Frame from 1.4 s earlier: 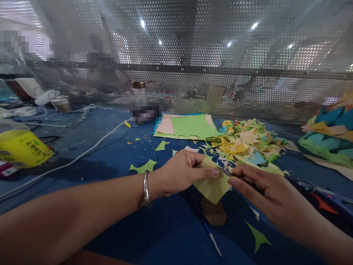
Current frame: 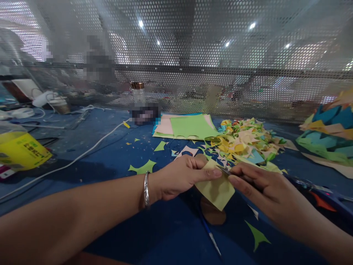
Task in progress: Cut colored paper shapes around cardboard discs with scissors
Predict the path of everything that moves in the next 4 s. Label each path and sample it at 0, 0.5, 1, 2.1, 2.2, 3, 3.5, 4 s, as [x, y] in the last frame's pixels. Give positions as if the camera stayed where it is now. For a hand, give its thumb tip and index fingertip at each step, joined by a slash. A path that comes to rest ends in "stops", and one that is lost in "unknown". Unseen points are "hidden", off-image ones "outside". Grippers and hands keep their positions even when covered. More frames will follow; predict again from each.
pale yellow-green paper square: [216, 188] [217, 182] [220, 187] [225, 194] [225, 195] [225, 200] [162, 170] [162, 170]
dark-handled scissors: [230, 174] [232, 173] [232, 174] [232, 175] [233, 175] [231, 176] [239, 166] [242, 161]
left hand: [234, 179]/[221, 185] [221, 165]/[219, 180] [225, 167]/[221, 186] [231, 174]/[228, 200] [230, 174]/[227, 202] [239, 187]/[228, 212] [182, 160]/[180, 159] [214, 185]/[214, 183]
right hand: [228, 177]/[234, 189] [229, 176]/[234, 188] [228, 176]/[234, 189] [228, 177]/[229, 187] [228, 178]/[229, 188] [227, 178]/[230, 191] [232, 170]/[233, 176] [235, 167]/[236, 170]

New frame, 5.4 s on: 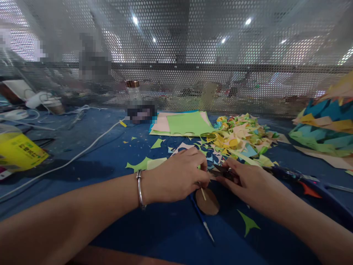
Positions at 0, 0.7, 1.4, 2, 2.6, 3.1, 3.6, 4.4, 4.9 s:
dark-handled scissors: [225, 174] [218, 174] hidden hidden hidden hidden [229, 184] stops
blue metal-tipped craft tool: [202, 219] [202, 219] [202, 219] [202, 219] [202, 219] [202, 219] [202, 219] [209, 227] hidden
thin yellow paper strip: [203, 193] [204, 157] [215, 165] [215, 165] [216, 169] [206, 171] [198, 142] [195, 136] [185, 126]
left hand: [204, 185]/[204, 189] [208, 148]/[204, 156] [216, 163]/[213, 167] [219, 174]/[217, 176] [221, 178]/[215, 184] [220, 177]/[215, 174] [203, 146]/[195, 141] [196, 139]/[196, 138] [186, 131]/[185, 127]
right hand: [220, 175]/[224, 177] [224, 170]/[224, 167] [221, 169]/[216, 173] [216, 167]/[217, 168] [216, 164]/[222, 164] [216, 164]/[220, 165] [229, 156]/[230, 159] [193, 198]/[198, 201] [200, 209]/[200, 211]

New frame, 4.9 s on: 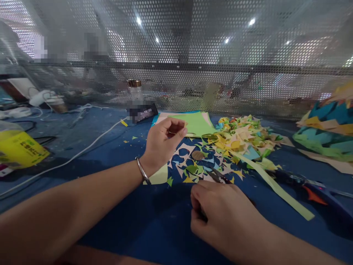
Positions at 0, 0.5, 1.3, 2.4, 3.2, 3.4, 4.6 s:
thin yellow paper strip: [186, 127] [192, 141] [200, 158] [201, 159] hidden hidden hidden
left hand: [188, 132]/[186, 128] [195, 148]/[192, 145] [200, 167]/[201, 160] [204, 163]/[199, 170] [203, 163]/[201, 167] [202, 165]/[200, 165] [201, 168]/[202, 164]
right hand: [201, 212]/[201, 215] [217, 175]/[222, 179] [215, 171]/[218, 171] [215, 173]/[218, 175] [210, 167]/[217, 176] [210, 168]/[215, 176] [207, 171]/[214, 176]

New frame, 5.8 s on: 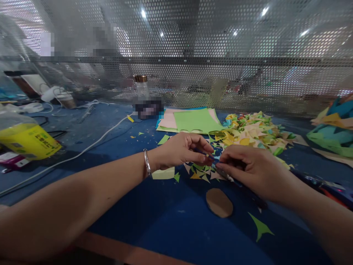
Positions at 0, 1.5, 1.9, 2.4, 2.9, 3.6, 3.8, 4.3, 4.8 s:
blue metal-tipped craft tool: [218, 159] [221, 159] [222, 158] [223, 170] [229, 174] stops
thin yellow paper strip: hidden [207, 151] [205, 149] [206, 150] [207, 150] [215, 157] [216, 156] [215, 154] [216, 157]
left hand: [209, 163]/[212, 154] [206, 155]/[203, 141] [205, 152]/[202, 139] [200, 142]/[195, 134] [208, 153]/[203, 143] [216, 162]/[210, 153] [217, 160]/[210, 151] [215, 154]/[209, 148] [221, 166]/[212, 145]
right hand: [218, 164]/[225, 173] [220, 161]/[226, 170] [220, 161]/[226, 171] [221, 165]/[230, 174] [220, 159]/[225, 167] [219, 158]/[217, 163] [221, 158]/[220, 164] [223, 156]/[221, 161] [223, 156]/[222, 162]

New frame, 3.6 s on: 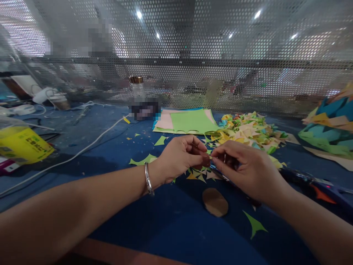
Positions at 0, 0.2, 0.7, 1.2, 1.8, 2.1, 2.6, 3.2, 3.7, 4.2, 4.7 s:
small green paper cutout: hidden hidden hidden hidden hidden hidden [197, 166] [206, 153] [210, 150] [210, 151] [206, 150]
left hand: [212, 162]/[205, 153] [212, 160]/[205, 152] [210, 155]/[204, 149] [216, 166]/[207, 146] [214, 166]/[205, 144] [208, 162]/[204, 145] [188, 166]/[193, 166] [195, 156]/[200, 160] [215, 160]/[208, 145] [214, 160]/[206, 144] [206, 155]/[203, 143]
right hand: [214, 158]/[212, 163] [216, 158]/[215, 164] [218, 156]/[216, 161] [218, 156]/[217, 162] [216, 158]/[216, 162] [216, 158]/[217, 164] [215, 169]/[214, 174] [213, 156]/[213, 160] [219, 153]/[217, 158] [218, 154]/[217, 159] [216, 155]/[216, 161]

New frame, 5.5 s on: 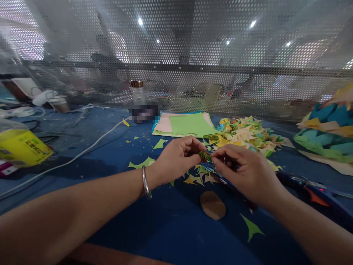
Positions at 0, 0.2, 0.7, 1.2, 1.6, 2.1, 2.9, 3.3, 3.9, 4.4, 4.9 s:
small green paper cutout: [205, 156] [207, 157] [208, 160] [211, 160] [207, 161] [204, 176] [212, 158] [214, 162] stops
left hand: [205, 160]/[205, 154] [206, 163]/[206, 157] [207, 165]/[205, 161] [207, 163]/[206, 159] [205, 164]/[205, 158] [203, 171]/[203, 167] [206, 158]/[210, 156] [209, 165]/[211, 163] [209, 165]/[211, 164] [207, 165]/[210, 163] [206, 164]/[207, 164]
right hand: [214, 159]/[213, 165] [214, 161]/[214, 166] [214, 165]/[214, 170] [216, 164]/[213, 165] [213, 168]/[210, 167] [210, 175]/[204, 176] [214, 165]/[210, 162] [214, 164]/[211, 161] [213, 167]/[210, 161] stops

